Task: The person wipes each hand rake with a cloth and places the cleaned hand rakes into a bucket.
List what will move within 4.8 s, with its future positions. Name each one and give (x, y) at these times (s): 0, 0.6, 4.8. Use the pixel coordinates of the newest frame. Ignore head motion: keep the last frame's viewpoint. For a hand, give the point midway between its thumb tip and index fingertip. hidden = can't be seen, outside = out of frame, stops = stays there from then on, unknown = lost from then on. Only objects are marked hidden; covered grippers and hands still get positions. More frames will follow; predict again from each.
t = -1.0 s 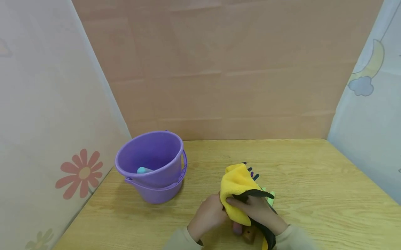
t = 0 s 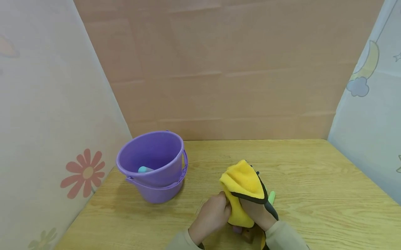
yellow and black cloth: hidden (245, 191) (255, 187)

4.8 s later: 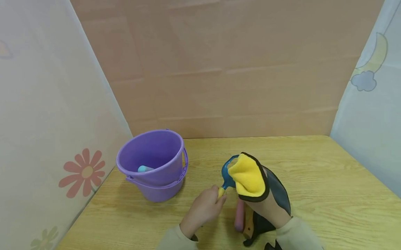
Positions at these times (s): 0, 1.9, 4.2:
yellow and black cloth: (257, 186) (256, 180) (248, 181)
left hand: (227, 202) (230, 208) (233, 207)
right hand: (241, 177) (252, 175) (239, 179)

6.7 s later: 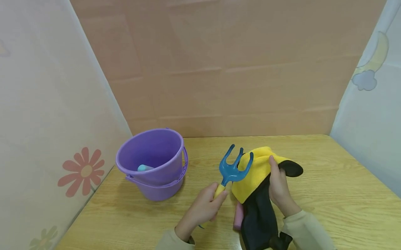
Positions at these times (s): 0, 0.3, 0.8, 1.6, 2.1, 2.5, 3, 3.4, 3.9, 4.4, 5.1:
dark blue hand rake with yellow handle: (223, 184) (225, 185) (230, 187) (233, 190) (234, 192) (234, 193) (233, 194) (234, 195) (234, 190) (234, 188) (231, 187)
yellow and black cloth: (259, 186) (253, 190) (248, 194) (249, 195) (250, 195) (253, 194) (253, 195) (254, 195) (252, 194) (249, 197) (245, 198)
left hand: (229, 199) (232, 199) (236, 200) (238, 203) (238, 206) (238, 208) (238, 209) (239, 209) (239, 204) (239, 203) (236, 200)
right hand: (271, 160) (262, 163) (257, 166) (264, 161) (269, 160) (270, 161) (270, 158) (272, 157) (269, 164) (262, 165) (261, 165)

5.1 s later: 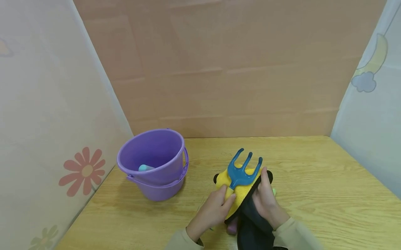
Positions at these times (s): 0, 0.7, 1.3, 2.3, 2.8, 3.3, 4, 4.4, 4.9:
dark blue hand rake with yellow handle: (232, 187) (234, 192) (236, 196) (235, 198) (234, 188) (235, 186) (237, 191) (237, 195) (236, 196)
yellow and black cloth: (246, 199) (249, 198) (253, 198) (257, 198) (255, 195) (249, 197) (250, 197) (253, 198) (255, 198)
left hand: (237, 201) (237, 207) (240, 212) (239, 214) (241, 203) (240, 200) (242, 206) (242, 210) (241, 212)
right hand: (262, 165) (268, 162) (274, 159) (278, 157) (274, 162) (262, 161) (271, 159) (269, 159) (265, 160)

